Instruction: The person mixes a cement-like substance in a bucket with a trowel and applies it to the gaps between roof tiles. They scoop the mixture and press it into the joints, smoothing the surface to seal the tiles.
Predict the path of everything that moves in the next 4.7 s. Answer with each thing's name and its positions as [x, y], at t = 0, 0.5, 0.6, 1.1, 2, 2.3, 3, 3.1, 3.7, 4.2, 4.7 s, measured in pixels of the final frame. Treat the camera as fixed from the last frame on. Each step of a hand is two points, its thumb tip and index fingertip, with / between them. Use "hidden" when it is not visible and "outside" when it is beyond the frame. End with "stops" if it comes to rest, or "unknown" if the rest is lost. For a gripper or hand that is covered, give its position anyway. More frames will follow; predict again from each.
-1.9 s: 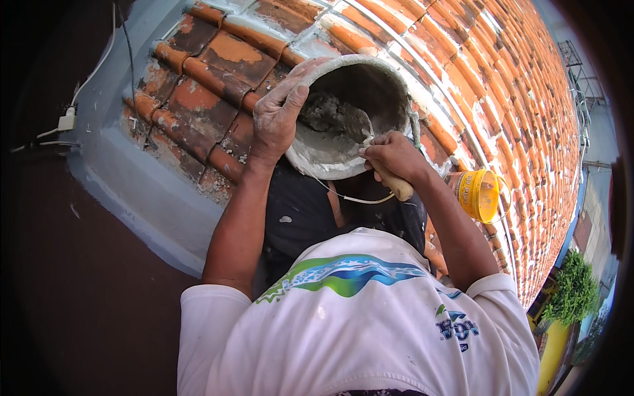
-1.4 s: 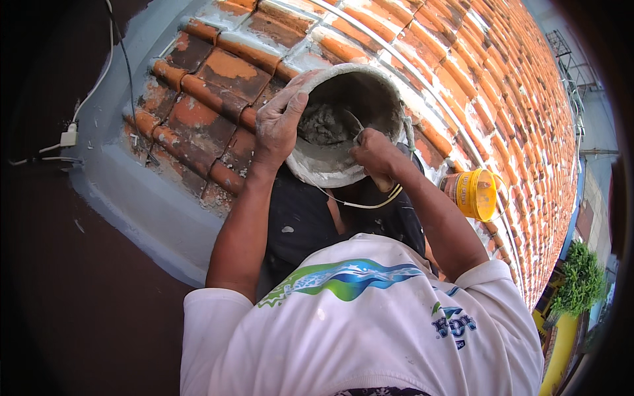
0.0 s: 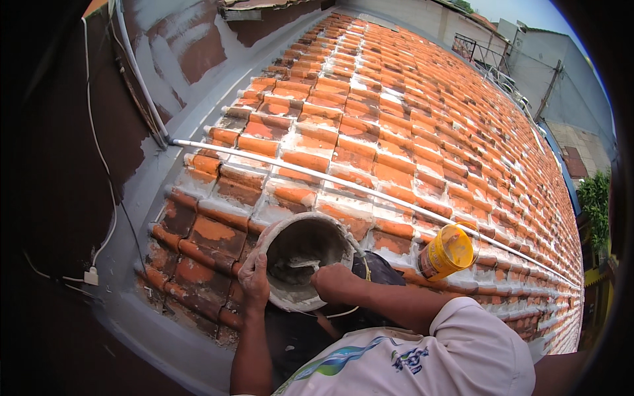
wooden-handled trowel: [315, 265] [310, 264] [310, 268] [316, 266] [322, 261] [325, 272] [316, 266] [317, 268] [322, 278] [342, 261] [351, 267]
left hand: [261, 253]/[267, 245] [261, 252]/[269, 247] [259, 251]/[268, 247] [258, 252]/[263, 243] [258, 251]/[255, 237] [260, 251]/[267, 241] [260, 252]/[269, 244] [261, 254]/[266, 240] [288, 287]/[284, 281] [345, 320]/[348, 302] [238, 252]/[229, 232]
right hand: [323, 290]/[322, 288] [315, 286]/[316, 285] [319, 292]/[318, 292] [328, 291]/[328, 286] [338, 270]/[342, 262] [335, 285]/[336, 283] [327, 281]/[328, 280] [328, 282]/[331, 282] [346, 286]/[351, 279] [368, 278]/[367, 263] [389, 290]/[376, 274]

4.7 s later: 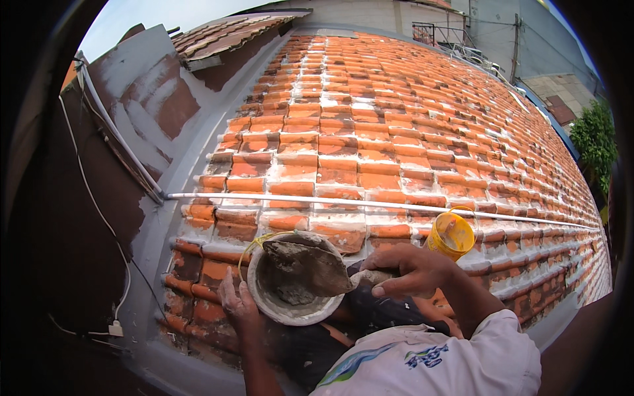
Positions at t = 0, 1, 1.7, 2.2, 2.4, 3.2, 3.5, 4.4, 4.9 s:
red mortar bucket: [295, 278] [292, 281] [286, 281] [287, 280] [288, 281] [284, 280] stops
wooden-handled trowel: [342, 278] [319, 296] [317, 293] [317, 293] [317, 290] [318, 300] stops
left hand: [242, 285]/[230, 269] [250, 297]/[249, 286] [248, 297]/[250, 286] [248, 297]/[250, 287] [249, 296]/[250, 287] [244, 297]/[247, 288] stops
right hand: [374, 292]/[363, 280] [329, 302]/[333, 295] [320, 307]/[325, 296] [322, 307]/[327, 296] [319, 303]/[321, 298] [409, 276]/[413, 274] [430, 308]/[436, 308] [419, 319]/[430, 316] [417, 319]/[427, 317]

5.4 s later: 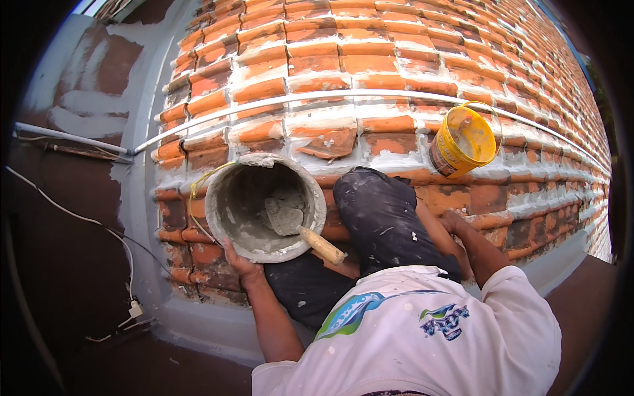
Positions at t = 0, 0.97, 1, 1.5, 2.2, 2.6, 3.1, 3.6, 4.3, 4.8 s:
red mortar bucket: [266, 208] [265, 210] [264, 211] [257, 210] [255, 206] [257, 202] [262, 200] [267, 202] [263, 203] [250, 202]
broken terracotta tile piece: [326, 141] [326, 141] [326, 141] [326, 141] [326, 141] [326, 141] [326, 141] [327, 141] [366, 125] [500, 305]
left hand: [224, 240]/[230, 223] [224, 244]/[230, 225] [223, 243]/[229, 225] [218, 239]/[223, 225] [215, 235]/[222, 223] [216, 231]/[226, 218] [220, 228]/[229, 214] [223, 231]/[231, 219] [219, 231]/[227, 218] [211, 226]/[216, 217]
right hand: [428, 226]/[439, 223] [430, 229]/[441, 227] [430, 229]/[440, 227] [424, 227]/[435, 224] [424, 224]/[432, 224] [427, 224]/[433, 220] [415, 173]/[424, 171] [355, 135]/[363, 137] [406, 103]/[396, 106] [508, 286]/[509, 283]

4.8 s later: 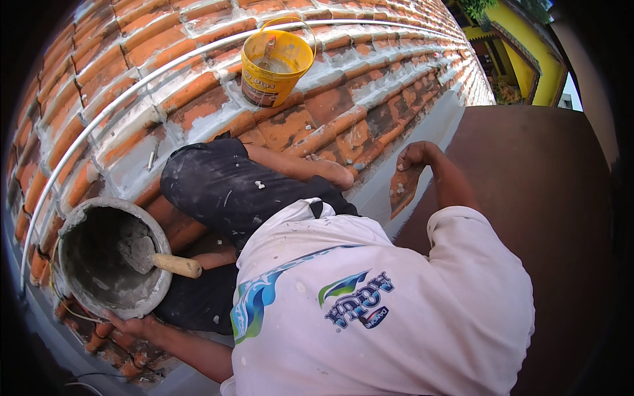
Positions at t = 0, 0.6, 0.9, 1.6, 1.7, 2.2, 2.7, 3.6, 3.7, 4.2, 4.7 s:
red mortar bucket: [114, 259] [112, 259] [112, 259] [118, 250] [117, 248] [88, 217] [96, 165] [102, 180] [104, 176] [105, 175] [98, 183]
wooden-handled trowel: [156, 259] [156, 259] [156, 259] [155, 261] [153, 262] [126, 237] [134, 156] [143, 173] [139, 173] [130, 178] [150, 170]
broken terracotta tile piece: [402, 190] [383, 222] [383, 223] hidden hidden hidden hidden hidden hidden hidden hidden
left hand: [104, 310]/[102, 297] [101, 307]/[100, 294] [102, 308]/[102, 292] [109, 297]/[102, 285] [114, 293]/[101, 283] [85, 260]/[60, 244] [77, 207]/[61, 191] [72, 213]/[67, 200] [70, 211]/[69, 197] [70, 211]/[71, 196] [70, 213]/[64, 197]
right hand: [398, 169]/[398, 166] [382, 208]/[380, 207] [385, 210]/[385, 210] [375, 166]/[377, 165] [366, 150]/[369, 149] [152, 183]/[143, 164] [144, 159]/[151, 143] [145, 179]/[165, 172] [142, 176]/[158, 161] [128, 178]/[149, 176] [151, 168]/[165, 178]

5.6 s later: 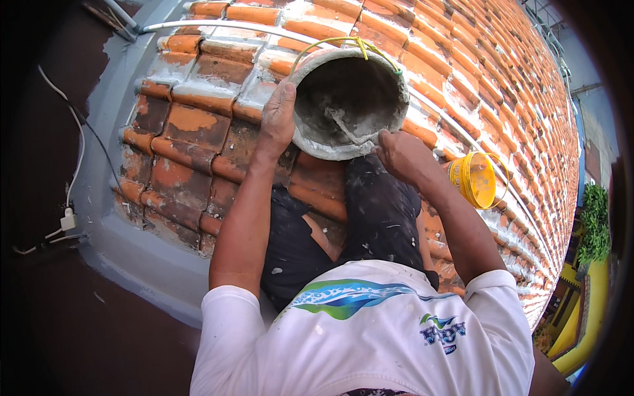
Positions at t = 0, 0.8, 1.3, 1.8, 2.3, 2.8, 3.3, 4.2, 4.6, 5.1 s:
red mortar bucket: [347, 103] [347, 103] [339, 85] stops
wooden-handled trowel: [357, 139] [339, 127] [374, 174] [199, 132] [158, 130] [160, 123] [178, 125] [195, 132] [160, 122] [135, 130]
small white stick: [131, 114] [131, 114] [131, 114] [131, 114] [131, 114] [131, 114] [131, 114] [134, 148] [136, 163] [134, 165]
left hand: [290, 85]/[304, 76] [290, 83]/[304, 74] [222, 142]/[216, 130] [206, 192]/[178, 183] [209, 192]/[181, 183] [210, 193]/[183, 183] [135, 140]/[135, 137] [141, 131]/[140, 125] [141, 164]/[132, 159] [153, 175]/[136, 172]
right hand: [382, 145]/[387, 144] [347, 136]/[351, 147] [394, 183]/[378, 190] [225, 151]/[231, 145] [171, 128]/[175, 128] [181, 114]/[186, 111] [196, 135]/[205, 131] [212, 144]/[218, 134] [178, 116]/[184, 111] [149, 131]/[153, 132]

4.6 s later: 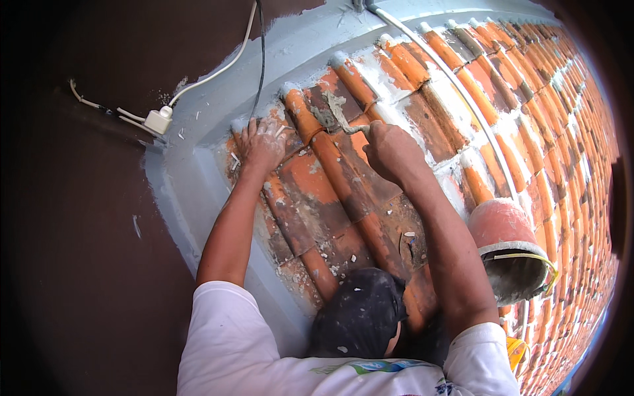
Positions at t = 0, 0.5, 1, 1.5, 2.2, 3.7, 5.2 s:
wooden-handled trowel: [349, 128] [310, 104] [317, 100] [374, 68] [365, 85] [359, 77] [363, 85]
left hand: [283, 135]/[275, 120] [286, 156]/[270, 137] [285, 156]/[270, 137] [283, 159]/[268, 139] [282, 158]/[268, 139] [277, 159]/[264, 140] [274, 159]/[262, 140]
right hand: [374, 143]/[379, 142] [325, 121]/[326, 123] [339, 112]/[346, 113] [391, 82]/[394, 85] [362, 71]/[361, 81] [342, 94]/[347, 101] [344, 106]/[345, 108]

